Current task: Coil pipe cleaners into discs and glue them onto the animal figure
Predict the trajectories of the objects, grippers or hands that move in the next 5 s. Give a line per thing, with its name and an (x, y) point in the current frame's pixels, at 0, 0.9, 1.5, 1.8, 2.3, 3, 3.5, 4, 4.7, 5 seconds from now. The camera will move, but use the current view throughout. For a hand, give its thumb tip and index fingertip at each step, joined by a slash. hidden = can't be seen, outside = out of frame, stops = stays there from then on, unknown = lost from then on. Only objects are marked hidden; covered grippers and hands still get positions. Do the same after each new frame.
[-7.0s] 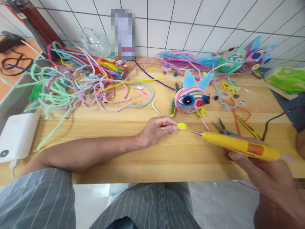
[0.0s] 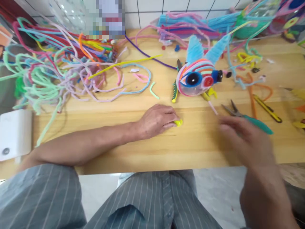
yellow pipe cleaner disc: (179, 122) (177, 120) (180, 119) (181, 119) (182, 117) (181, 114) stops
left hand: (175, 125)/(176, 122) (176, 123)/(178, 120) (180, 125)/(180, 117) (181, 127)/(182, 118) (184, 125)/(178, 119) (184, 124)/(175, 114) (182, 119)/(182, 110) (182, 122)/(186, 115) (182, 120)/(184, 115) (182, 118)/(183, 114)
right hand: (234, 124)/(234, 119) (179, 120)/(181, 118) (180, 118)/(184, 116) (181, 117)/(185, 116) (185, 118)/(186, 118) (184, 119)/(183, 113) (186, 118)/(183, 113) (187, 118)/(184, 114) (185, 117)/(183, 115) (184, 117)/(182, 115)

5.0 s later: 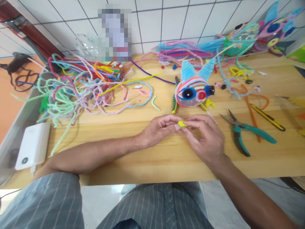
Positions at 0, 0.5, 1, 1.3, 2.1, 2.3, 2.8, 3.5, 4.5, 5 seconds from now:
yellow pipe cleaner disc: (182, 124) (182, 125) (180, 125) (181, 124) (181, 126) (181, 125) (182, 126) (181, 125) (178, 119) (179, 117)
left hand: (182, 128)/(184, 123) (183, 126)/(181, 125) (183, 127)/(180, 125) (183, 127)/(181, 125) (183, 129)/(181, 127) (183, 128)/(178, 126) (184, 129)/(177, 126) (183, 130)/(177, 130) (181, 121)/(174, 124) (180, 120)/(176, 122)
right hand: (185, 126)/(182, 125) (184, 128)/(183, 126) (186, 127)/(183, 127) (186, 127)/(183, 127) (184, 126)/(185, 127) (181, 126)/(184, 126) (181, 127)/(185, 128) (182, 127)/(185, 127) (179, 121)/(181, 123) (178, 119)/(182, 120)

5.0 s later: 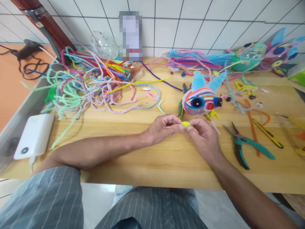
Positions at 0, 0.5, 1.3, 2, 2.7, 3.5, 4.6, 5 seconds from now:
yellow hot glue gun: (298, 128) (298, 128) (298, 128) (298, 128) (298, 128) hidden (276, 101) (271, 98)
yellow pipe cleaner disc: (186, 124) (184, 125) (184, 123) (184, 124) (184, 122) (189, 132) stops
left hand: (188, 128)/(181, 129) (187, 130)/(179, 131) (188, 128)/(180, 127) (187, 129)/(179, 130) (188, 129)/(179, 128) (190, 136)/(179, 136) (185, 134)/(180, 138) (185, 135)/(180, 139)

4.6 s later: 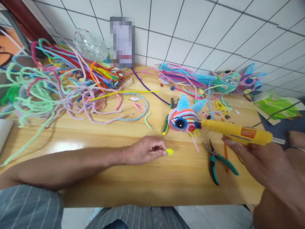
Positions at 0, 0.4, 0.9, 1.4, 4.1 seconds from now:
yellow hot glue gun: (242, 133) (237, 130) (236, 130) (236, 130) (278, 163)
left hand: (167, 154)/(162, 156) (167, 154)/(162, 156) (166, 154)/(163, 156) (167, 154)/(163, 156) (171, 150)/(163, 149)
right hand: (225, 141)/(231, 148) (222, 139)/(233, 149) (221, 137)/(232, 151) (223, 138)/(239, 155) (218, 160)/(219, 157)

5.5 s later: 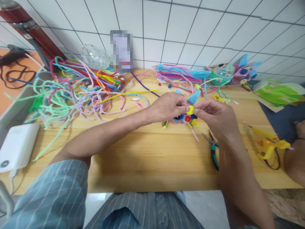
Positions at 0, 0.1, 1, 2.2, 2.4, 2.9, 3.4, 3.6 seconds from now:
left hand: (188, 108)/(183, 113) (187, 108)/(182, 113) (185, 109)/(181, 111) (184, 104)/(180, 107) (185, 108)/(185, 108) (184, 111)/(185, 111) (197, 133)/(196, 126) (210, 181)/(210, 157)
right hand: (191, 110)/(194, 109) (190, 110)/(193, 110) (189, 110)/(190, 109) (191, 110)/(191, 109) (190, 111)/(190, 110) (191, 111)/(190, 110) (217, 135)/(208, 140) (182, 185)/(175, 175)

